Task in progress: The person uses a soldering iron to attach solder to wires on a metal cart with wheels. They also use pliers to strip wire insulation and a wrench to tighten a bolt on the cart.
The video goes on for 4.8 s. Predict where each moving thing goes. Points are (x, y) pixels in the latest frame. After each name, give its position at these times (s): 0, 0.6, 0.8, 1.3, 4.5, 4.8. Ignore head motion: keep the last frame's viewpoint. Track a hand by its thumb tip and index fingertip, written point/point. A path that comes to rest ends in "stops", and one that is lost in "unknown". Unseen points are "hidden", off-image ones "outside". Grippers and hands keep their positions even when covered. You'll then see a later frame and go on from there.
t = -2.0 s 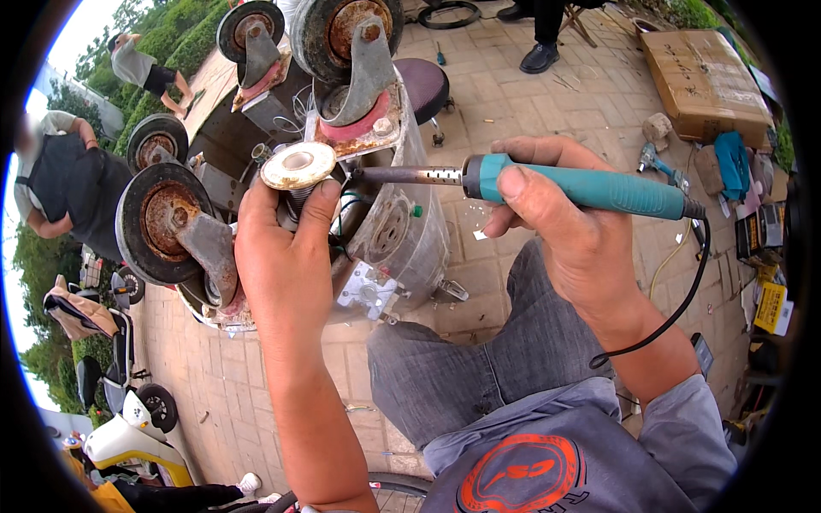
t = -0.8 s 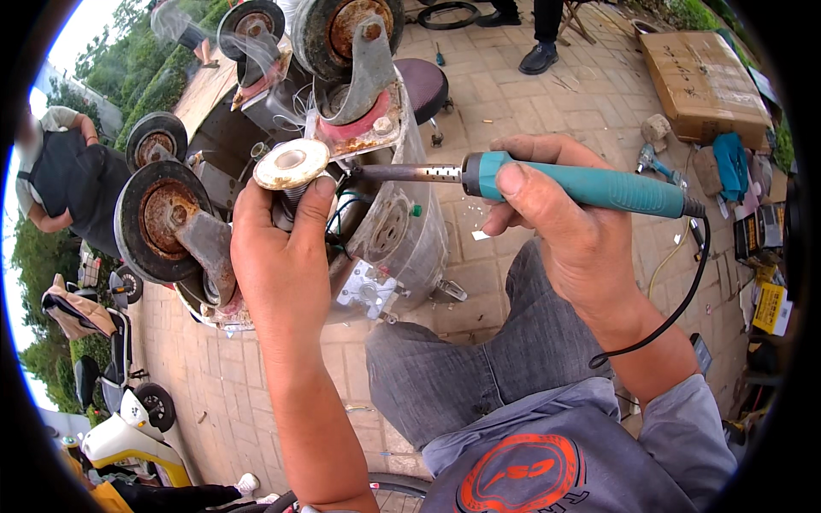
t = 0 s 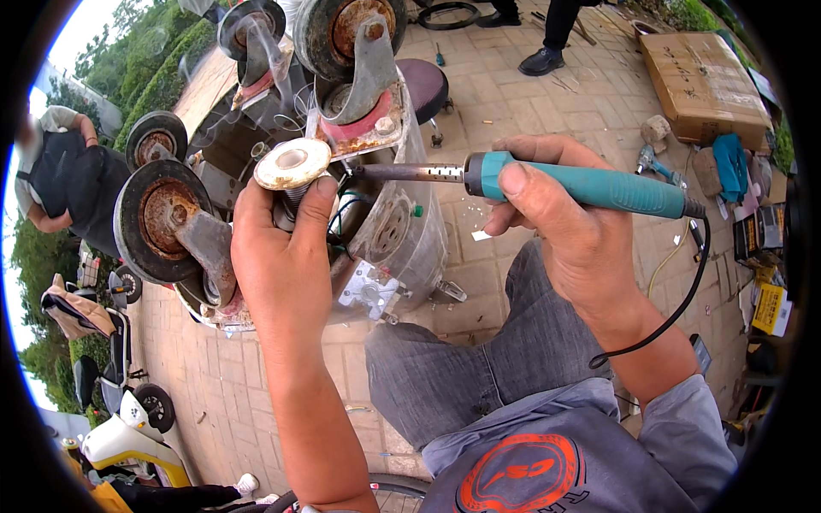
teal soldering iron: (520, 177) (519, 178) (519, 181) (523, 178) (617, 340) (621, 332)
white spool of solder wire: (294, 168) (292, 167) (291, 168) (289, 167) hidden (184, 218)
left hand: (324, 180)/(303, 162) (324, 177)/(303, 162) (323, 178)/(303, 164) (320, 178)/(299, 160) (231, 222)/(210, 191) (199, 221)/(179, 201)
right hand: (508, 167)/(497, 162) (509, 167)/(497, 164) (510, 169)/(498, 164) (515, 167)/(502, 159) (606, 357)/(613, 341) (621, 332)/(614, 327)

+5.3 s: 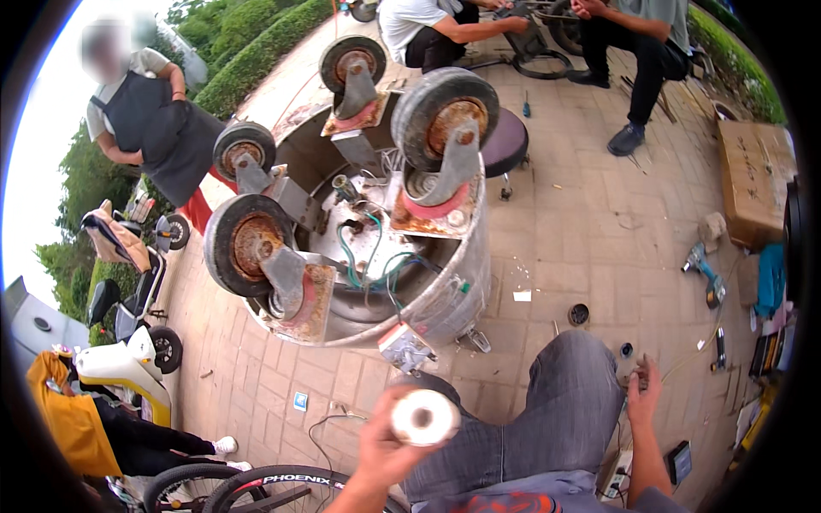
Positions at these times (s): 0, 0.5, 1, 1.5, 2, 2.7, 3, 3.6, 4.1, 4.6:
white spool of solder wire: (425, 418) (535, 376) (590, 306) hidden hidden hidden hidden hidden hidden hidden
white and pink thermostat switch: (404, 348) (404, 348) (418, 367) (420, 343) stops
bundle of green wires: (380, 278) (380, 278) (380, 278) (380, 278) (380, 278) (397, 263) (400, 260) (380, 269) (384, 258) (389, 258)
left hand: (450, 440)/(427, 401) (528, 396)/(513, 367) (464, 425)/(474, 406) (428, 425)/(427, 435) (391, 415)/(396, 406) (388, 300)/(387, 296) (385, 288)/(383, 277) (370, 279)/(362, 252) (378, 276)/(372, 253) (388, 283)/(382, 269)
right hand: (633, 381)/(646, 356) (530, 431)/(532, 369) (573, 327)/(588, 308) (544, 340)/(553, 336) (543, 310)/(549, 309) (437, 312)/(432, 308) (449, 312)/(447, 304) (394, 272)/(397, 262) (411, 271)/(403, 258) (417, 266)/(406, 254)

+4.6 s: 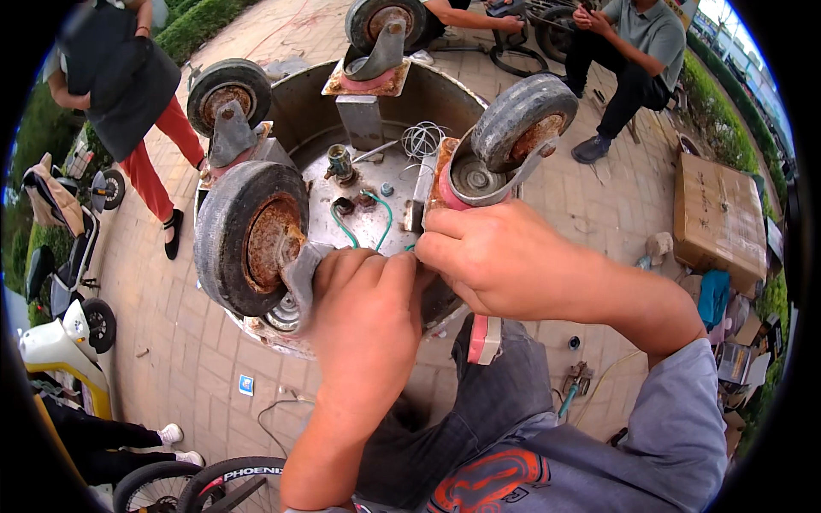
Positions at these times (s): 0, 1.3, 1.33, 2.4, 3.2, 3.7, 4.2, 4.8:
yellow and black pliers: hidden hidden hidden hidden (499, 487) (548, 455) (626, 381) (497, 276)
bundle of green wires: (410, 253) (400, 265) (364, 269) hidden hidden (328, 267) (407, 264) (411, 261)
left hand: (412, 282)/(406, 266) (379, 289)/(382, 269) (369, 286)/(371, 266) unknown
right hand: (453, 268)/(442, 254) (570, 292)/(568, 297) (556, 309)/(558, 314) (454, 414)/(456, 411) (496, 493)/(502, 493) (502, 484)/(509, 487) (616, 394)/(620, 385) (548, 315)/(524, 273)

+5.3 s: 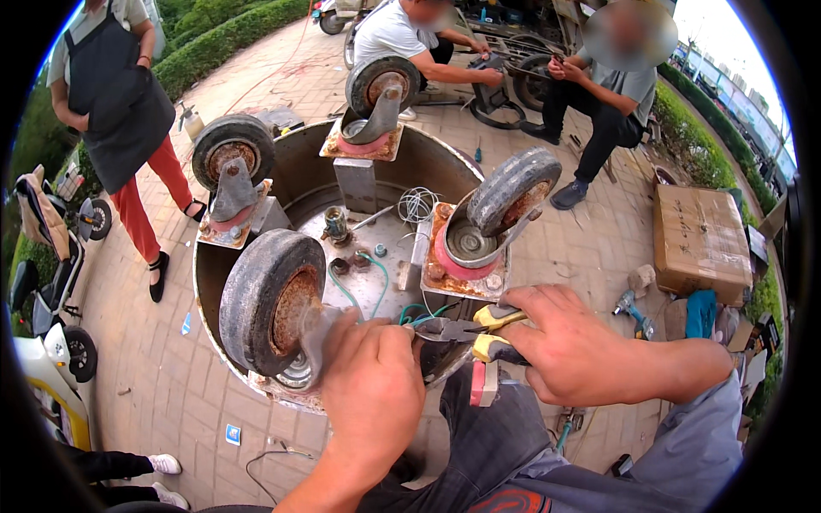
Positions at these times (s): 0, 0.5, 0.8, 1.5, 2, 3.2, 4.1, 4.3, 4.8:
yellow and black pliers: (485, 332) (490, 342) (492, 341) (492, 341) (488, 339) (574, 316) (480, 342) (476, 346) (468, 344)
left hand: (414, 343)/(405, 337) (413, 342)/(407, 337) (411, 341)/(409, 338) (410, 342)/(409, 337) (410, 343)/(409, 332) (417, 340)/(410, 333) (413, 348)/(407, 337) (408, 347)/(406, 338) (442, 352)/(408, 327)
right hand: (534, 367)/(512, 335) (531, 385)/(492, 369) (537, 385)/(500, 370) (531, 390)/(500, 375) (506, 382)/(502, 360) (560, 353)/(558, 347) (521, 366)/(524, 345) (520, 371)/(525, 351) (501, 379)/(504, 347)

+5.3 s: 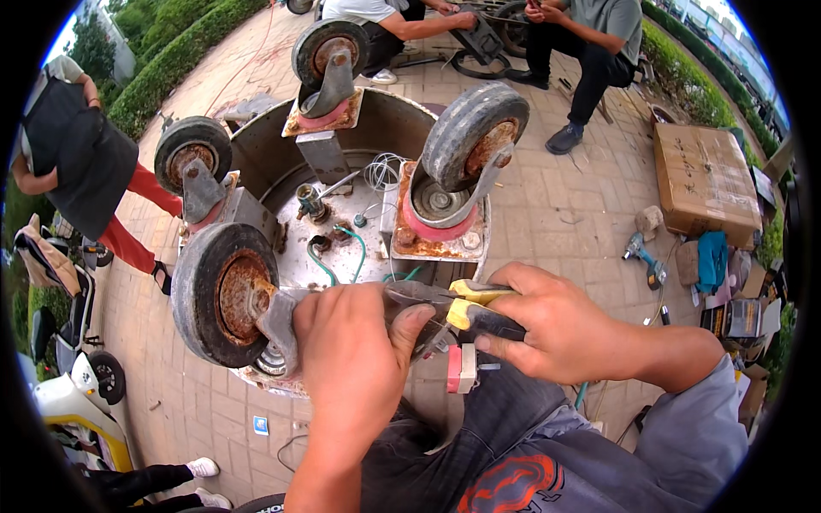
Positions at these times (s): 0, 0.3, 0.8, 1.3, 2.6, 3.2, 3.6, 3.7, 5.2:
yellow and black pliers: (462, 304) (460, 309) (460, 309) (523, 342) (477, 409) hidden hidden hidden hidden
gray wire stripper: hidden hidden hidden hidden (520, 452) (578, 442) (559, 295) (458, 287) (453, 277)
bundle of green wires: (395, 278) (394, 279) (393, 277) (395, 282) hidden (376, 285) (389, 285) stops
left hand: (418, 312)/(380, 299) (383, 306)/(376, 294) (382, 304)/(372, 294) (390, 308)/(385, 299) unknown
right hand: (488, 348)/(493, 318) (482, 356)/(471, 327) (478, 349)/(491, 360) (544, 387)/(529, 372) (511, 456)/(521, 458) (577, 447)/(580, 443) (548, 316)/(557, 290) (465, 304)/(474, 277) (450, 289)/(462, 267)

